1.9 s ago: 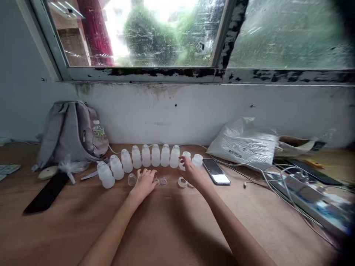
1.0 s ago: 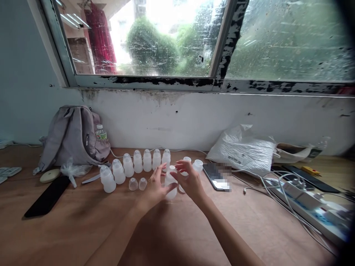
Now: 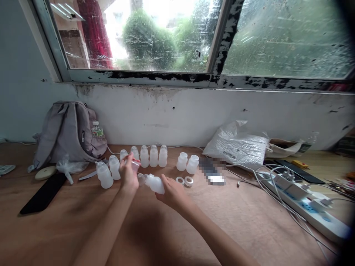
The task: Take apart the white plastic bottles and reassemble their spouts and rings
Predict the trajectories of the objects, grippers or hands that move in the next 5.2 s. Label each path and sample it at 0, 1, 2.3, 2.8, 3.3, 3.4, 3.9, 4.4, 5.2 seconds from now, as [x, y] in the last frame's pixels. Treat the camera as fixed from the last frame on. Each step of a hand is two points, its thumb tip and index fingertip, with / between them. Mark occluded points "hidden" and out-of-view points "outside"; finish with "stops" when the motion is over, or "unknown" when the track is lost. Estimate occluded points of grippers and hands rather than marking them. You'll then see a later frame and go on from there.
white plastic bottle: [157, 185] [173, 169] [157, 186] [149, 186] [151, 183] [152, 184] [159, 175] [168, 168] [174, 163]
white screw ring: [149, 180] [166, 162] [150, 174] [139, 170] [139, 169] [139, 169] [148, 165] [147, 167] [152, 177]
clear pointed spout: [143, 177] [163, 159] [147, 172] hidden hidden hidden [143, 162] [144, 164] [151, 175]
left hand: [134, 155]/[132, 156] [150, 180]/[154, 175] [159, 167]/[155, 167] [141, 158]/[139, 155] [141, 159]/[139, 158] [141, 159]/[139, 158] [152, 162]/[148, 156] [156, 164]/[154, 166] [161, 179]/[155, 177]
right hand: [159, 193]/[160, 185] [169, 175]/[174, 172] [152, 196]/[150, 180] [158, 174]/[143, 194] [158, 173]/[145, 187] [157, 174]/[147, 186] [157, 185]/[158, 172] [166, 168]/[166, 165] [173, 165]/[176, 156]

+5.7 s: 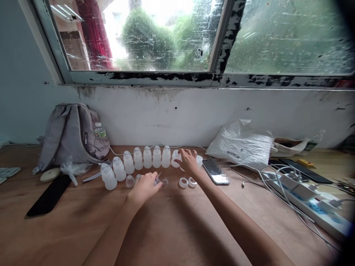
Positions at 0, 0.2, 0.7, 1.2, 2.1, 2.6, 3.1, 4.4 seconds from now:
white plastic bottle: [166, 157] [166, 157] [166, 157] [166, 157] [166, 157] [166, 157] [166, 157] [176, 220]
clear dome cap: [167, 149] [167, 149] [167, 149] [167, 149] [167, 149] [167, 149] [167, 149] [159, 199]
white screw ring: [157, 180] [157, 172] [161, 171] [175, 188] [202, 180] stops
clear pointed spout: [156, 180] [157, 172] [160, 170] [171, 186] [162, 183] [158, 182] stops
left hand: [162, 182]/[157, 184] [160, 175]/[161, 176] [162, 172]/[165, 167] [172, 185]/[177, 184] [176, 184]/[176, 179] [159, 199]/[164, 198] [154, 200]/[159, 200] [166, 211]/[160, 191]
right hand: [176, 157]/[177, 153] [175, 158]/[178, 154] [177, 160]/[175, 152] [174, 192]/[174, 180] [202, 183]/[202, 175] [201, 184]/[202, 175] [177, 172]/[174, 162] [168, 201]/[163, 195]

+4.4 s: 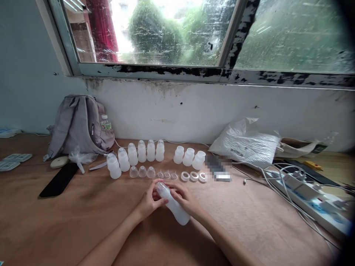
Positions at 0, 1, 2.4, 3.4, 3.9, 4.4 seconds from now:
white plastic bottle: [177, 209] [165, 199] [170, 197] [173, 194] [167, 213] [164, 204]
clear dome cap: [161, 189] [151, 190] [142, 186] [131, 183] stops
white screw ring: [165, 194] [156, 192] [160, 190] [166, 181] [157, 195] [156, 193]
clear pointed spout: hidden hidden [155, 186] [163, 176] [152, 190] [151, 189]
left hand: [168, 200]/[163, 182] [153, 183]/[153, 190] [142, 178]/[143, 179] [148, 183]/[145, 172] [159, 193]/[164, 193] [163, 194]/[164, 189]
right hand: [170, 191]/[165, 185] [172, 204]/[164, 187] [169, 204]/[167, 188] [170, 198]/[172, 185] [164, 209]/[161, 211] [162, 213]/[161, 196]

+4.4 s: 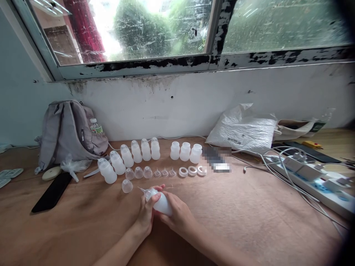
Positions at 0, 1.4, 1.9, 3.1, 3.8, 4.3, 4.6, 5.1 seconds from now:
white plastic bottle: [163, 205] [158, 197] [158, 192] [165, 162] [164, 151] stops
white screw ring: [151, 195] [143, 187] [138, 185] [142, 188] [150, 190] [153, 190] [161, 196] [166, 198]
clear pointed spout: [145, 191] [137, 185] [135, 182] [140, 186] [148, 187] [150, 187] [159, 194] [163, 197]
left hand: [158, 195]/[159, 189] [140, 181]/[152, 180] [132, 177]/[147, 175] [148, 185]/[146, 182] [147, 182]/[152, 181] [151, 184]/[153, 181] [161, 195]/[161, 189] [161, 198]/[163, 194]
right hand: [159, 215]/[157, 197] [168, 192]/[160, 190] [164, 205]/[162, 188] [167, 161]/[168, 160] [165, 147]/[165, 147] [159, 177]/[158, 172] [163, 204]/[160, 192] [164, 205]/[161, 191]

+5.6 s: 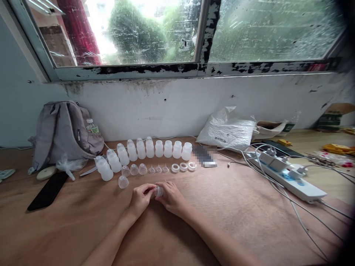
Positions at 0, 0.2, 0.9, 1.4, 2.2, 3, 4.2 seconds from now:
white plastic bottle: [150, 149] [150, 149] [150, 149] [150, 149] [150, 150] [171, 178] [186, 172]
clear dome cap: [149, 140] [149, 140] [149, 140] [149, 140] [149, 139] [155, 179] [146, 181]
white screw ring: [159, 191] [160, 191] [178, 176] [179, 177] [178, 178] hidden [178, 176]
clear pointed spout: [156, 191] [157, 190] [148, 181] [151, 177] stops
white ring with clear spout: hidden hidden hidden hidden hidden [161, 179] [171, 171]
left hand: [155, 189]/[157, 188] [155, 189]/[158, 187] [151, 183]/[151, 176] [153, 178]/[153, 173] [152, 141]/[150, 135] [158, 183]/[156, 176] [150, 179]/[148, 174]
right hand: [158, 198]/[155, 186] [158, 198]/[155, 185] [176, 178]/[180, 174] [178, 179]/[182, 175] [177, 174]/[182, 170] [178, 170]/[176, 173] [191, 164]/[190, 165]

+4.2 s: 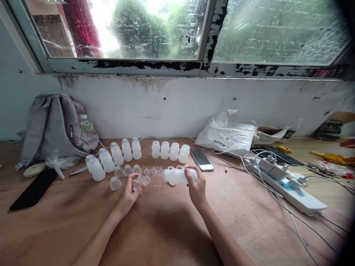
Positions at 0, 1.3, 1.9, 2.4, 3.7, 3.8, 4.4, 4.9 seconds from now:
white plastic bottle: [181, 176] [168, 185] [164, 201] [158, 193] [165, 186] [165, 186] [166, 173] [160, 178]
clear dome cap: [139, 184] [126, 180] stops
white ring with clear spout: [165, 175] [154, 188] [148, 205] [144, 201] [148, 191] [145, 191] [152, 194] [153, 192]
left hand: [143, 183]/[141, 176] [152, 195]/[152, 180] [157, 218]/[155, 214] [146, 204]/[145, 200] [149, 187]/[150, 192] [147, 185]/[149, 193] [153, 197]/[152, 184] [146, 181]/[144, 173]
right hand: [187, 169]/[186, 170] [170, 180]/[172, 178] [164, 197]/[164, 191] [167, 183]/[163, 178] [180, 191]/[176, 178] [180, 191]/[177, 179] [175, 172]/[171, 174] [167, 182]/[171, 177]

